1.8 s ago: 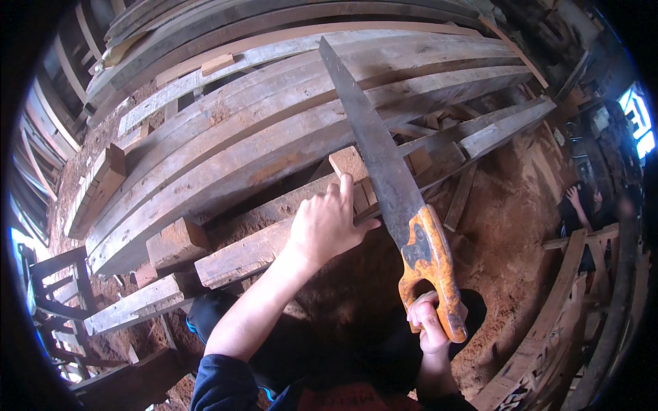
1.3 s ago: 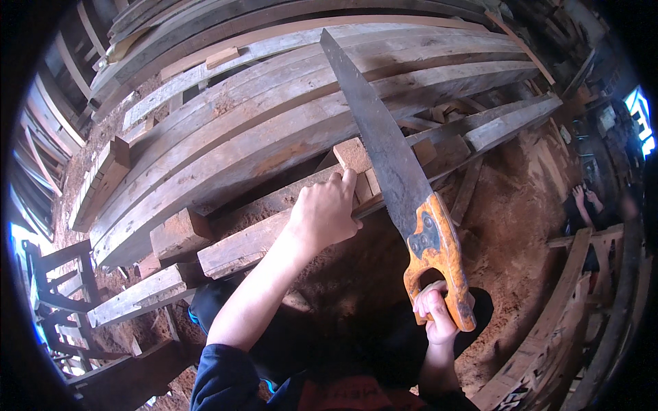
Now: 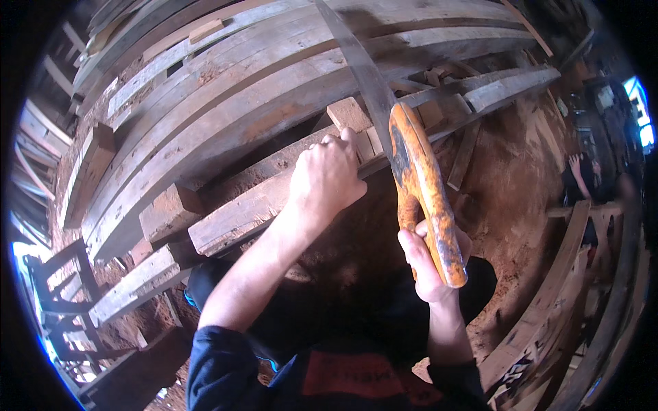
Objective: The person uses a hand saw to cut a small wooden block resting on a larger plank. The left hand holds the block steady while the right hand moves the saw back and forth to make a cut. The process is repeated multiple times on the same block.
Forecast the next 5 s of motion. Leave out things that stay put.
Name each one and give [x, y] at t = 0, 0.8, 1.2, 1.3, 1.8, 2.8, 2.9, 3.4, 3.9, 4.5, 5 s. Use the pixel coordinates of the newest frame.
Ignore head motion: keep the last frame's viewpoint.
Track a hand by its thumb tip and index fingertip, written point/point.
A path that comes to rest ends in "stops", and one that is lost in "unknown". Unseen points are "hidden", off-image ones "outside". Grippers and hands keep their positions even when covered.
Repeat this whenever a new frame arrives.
hand saw with orange handle: [391, 128] [407, 171] [407, 167] [423, 164] [426, 155] [409, 151] [410, 150] [422, 145] [401, 145] [408, 146] [412, 167]
left hand: [350, 172]/[342, 144] [347, 166]/[342, 143] [347, 169]/[341, 144] [348, 170]/[342, 143] [349, 181]/[338, 141] [353, 177]/[340, 143] [354, 177]/[342, 142] [355, 179]/[342, 145] [354, 179]/[343, 146] [368, 185]/[335, 145] [337, 180]/[333, 148]
right hand: [409, 245]/[419, 252] [427, 315]/[436, 310] [425, 317]/[434, 308] [426, 317]/[438, 313] [430, 302]/[437, 299] [430, 286]/[432, 288] [429, 285]/[431, 287] [428, 289]/[432, 293] [413, 288]/[423, 288] [424, 285]/[428, 284] [421, 294]/[431, 294]

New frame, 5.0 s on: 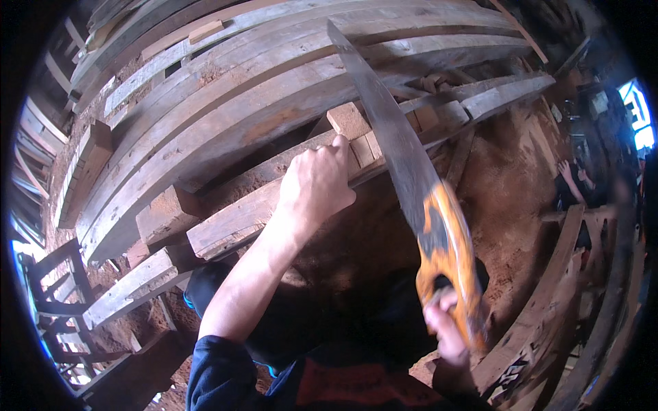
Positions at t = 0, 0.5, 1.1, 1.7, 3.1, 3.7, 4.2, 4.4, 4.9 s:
hand saw with orange handle: [409, 173] [402, 153] [406, 172] [469, 122] [497, 137] [422, 146] [402, 145] stops
left hand: [335, 185]/[331, 154] [335, 188]/[333, 156] [352, 185]/[336, 146] [357, 193]/[349, 155] [369, 184]/[324, 141] [359, 195]/[333, 152] [359, 193]/[335, 148] [360, 193]/[335, 148] [362, 188]/[330, 149]
right hand: [419, 296]/[429, 295] [416, 284]/[427, 284] [422, 308]/[433, 301] [475, 242]/[479, 239] [491, 240]/[492, 239] [449, 285]/[453, 278] [429, 285]/[435, 282] [424, 287]/[430, 283] [427, 283]/[430, 283]

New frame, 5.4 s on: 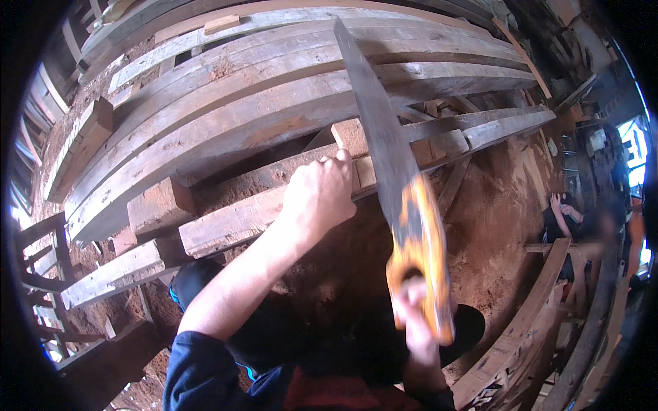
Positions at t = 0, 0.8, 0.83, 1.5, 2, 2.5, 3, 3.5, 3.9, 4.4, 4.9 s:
hand saw with orange handle: [396, 170] [396, 160] [399, 165] [400, 160] [404, 190] [404, 185] [487, 166] [409, 182] stops
wooden block with saw cuts: [363, 173] [363, 167] [361, 170] [368, 166] [368, 165] [370, 166] [376, 164] [368, 167] stops
left hand: [335, 193]/[333, 169] [334, 192]/[333, 166] [335, 193]/[334, 166] [343, 191]/[338, 162] [343, 190]/[338, 165] [341, 189]/[336, 166] [345, 190]/[338, 168] [345, 188]/[339, 165] [345, 188]/[339, 167] [343, 189]/[339, 167] [352, 197]/[342, 158]
right hand: [392, 306]/[404, 306] [403, 283]/[406, 290] [408, 286]/[409, 293] [404, 287]/[414, 289] [404, 322]/[416, 326] [399, 324]/[414, 320] [447, 334]/[459, 327] [417, 325]/[429, 323] [416, 324]/[427, 323] [408, 331]/[422, 327] [415, 322]/[422, 322]

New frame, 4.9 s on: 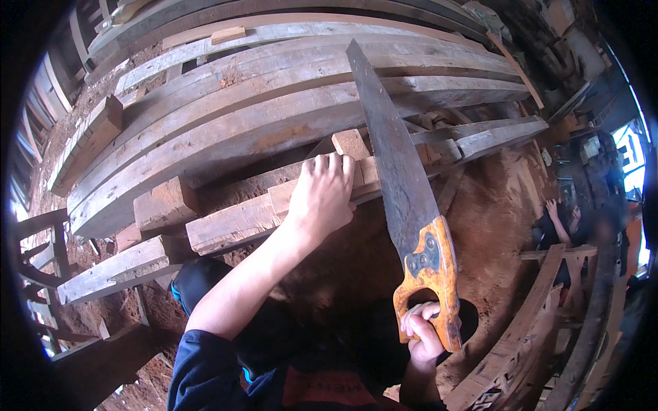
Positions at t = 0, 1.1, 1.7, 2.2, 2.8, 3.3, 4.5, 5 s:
hand saw with orange handle: [406, 187] [396, 197] [392, 180] [399, 201] [394, 216] [393, 205] [408, 198] [405, 214]
wooden block with saw cuts: [366, 172] [360, 172] [363, 176] [368, 179] [364, 179] [361, 171] [374, 200] [376, 193]
left hand: [349, 202]/[340, 165] [363, 191]/[334, 171] [362, 193]/[337, 172] [365, 195]/[340, 172] [362, 197]/[339, 173] [355, 186]/[336, 166] [365, 218]/[347, 188] [365, 206]/[348, 182]
right hand: [412, 318]/[419, 319] [397, 325]/[414, 324] [387, 302]/[399, 306] [380, 329]/[393, 330] [382, 347]/[396, 347] [386, 338]/[401, 336] [372, 320]/[390, 318] [378, 342]/[395, 343]

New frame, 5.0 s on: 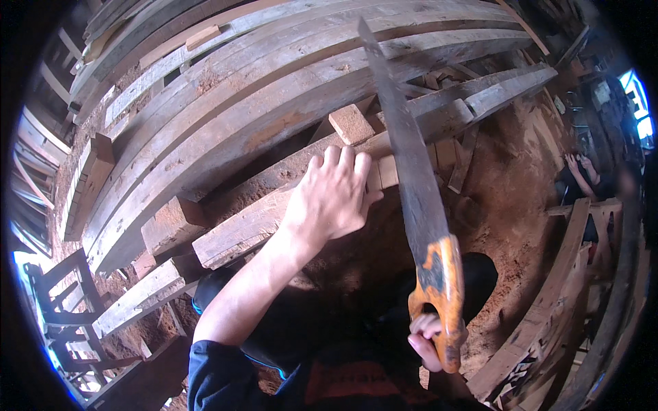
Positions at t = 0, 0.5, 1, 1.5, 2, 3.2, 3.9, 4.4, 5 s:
hand saw with orange handle: [419, 190] [399, 188] [400, 184] [404, 200] [401, 200] [398, 194] stops
wooden block with saw cuts: [383, 173] [358, 149] stops
left hand: [374, 188]/[351, 166] [354, 166]/[326, 146] [358, 170]/[332, 149] [356, 174]/[331, 152] [356, 174]/[333, 153] [363, 172]/[327, 150] [334, 178]/[322, 155] [351, 171]/[325, 154] [359, 173]/[326, 152]
right hand: [405, 332]/[422, 331] [405, 334]/[421, 333] [403, 330]/[421, 329] [409, 344]/[426, 344] [408, 343]/[425, 342] stops

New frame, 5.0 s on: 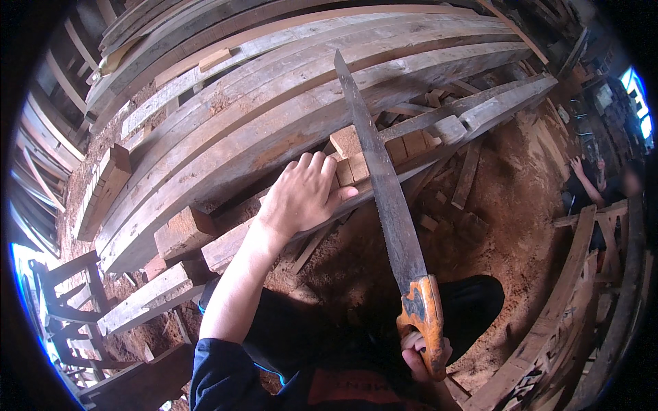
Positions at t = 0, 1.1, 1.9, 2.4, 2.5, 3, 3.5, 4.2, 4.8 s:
hand saw with orange handle: [392, 206] [393, 199] [396, 192] [389, 189] [390, 210] [395, 216] [396, 217] [404, 225] [395, 204]
wooden block with saw cuts: [353, 170] [357, 173] [360, 186] [353, 171] [351, 170] [351, 171] [352, 172] [355, 179] [359, 176]
left hand: [355, 188]/[325, 169] [352, 188]/[325, 172] [358, 203]/[329, 177] [351, 186]/[323, 171] [350, 187]/[323, 171] [350, 190]/[324, 175] [347, 190]/[324, 172] [352, 198]/[327, 179] [351, 196]/[329, 175]
right hand: [401, 350]/[417, 346] [400, 329]/[412, 334] [383, 331]/[398, 326] [393, 333]/[409, 327] [398, 357]/[412, 353] [400, 355]/[417, 351] [401, 360]/[414, 362] [408, 357]/[421, 357] [394, 336]/[409, 338]

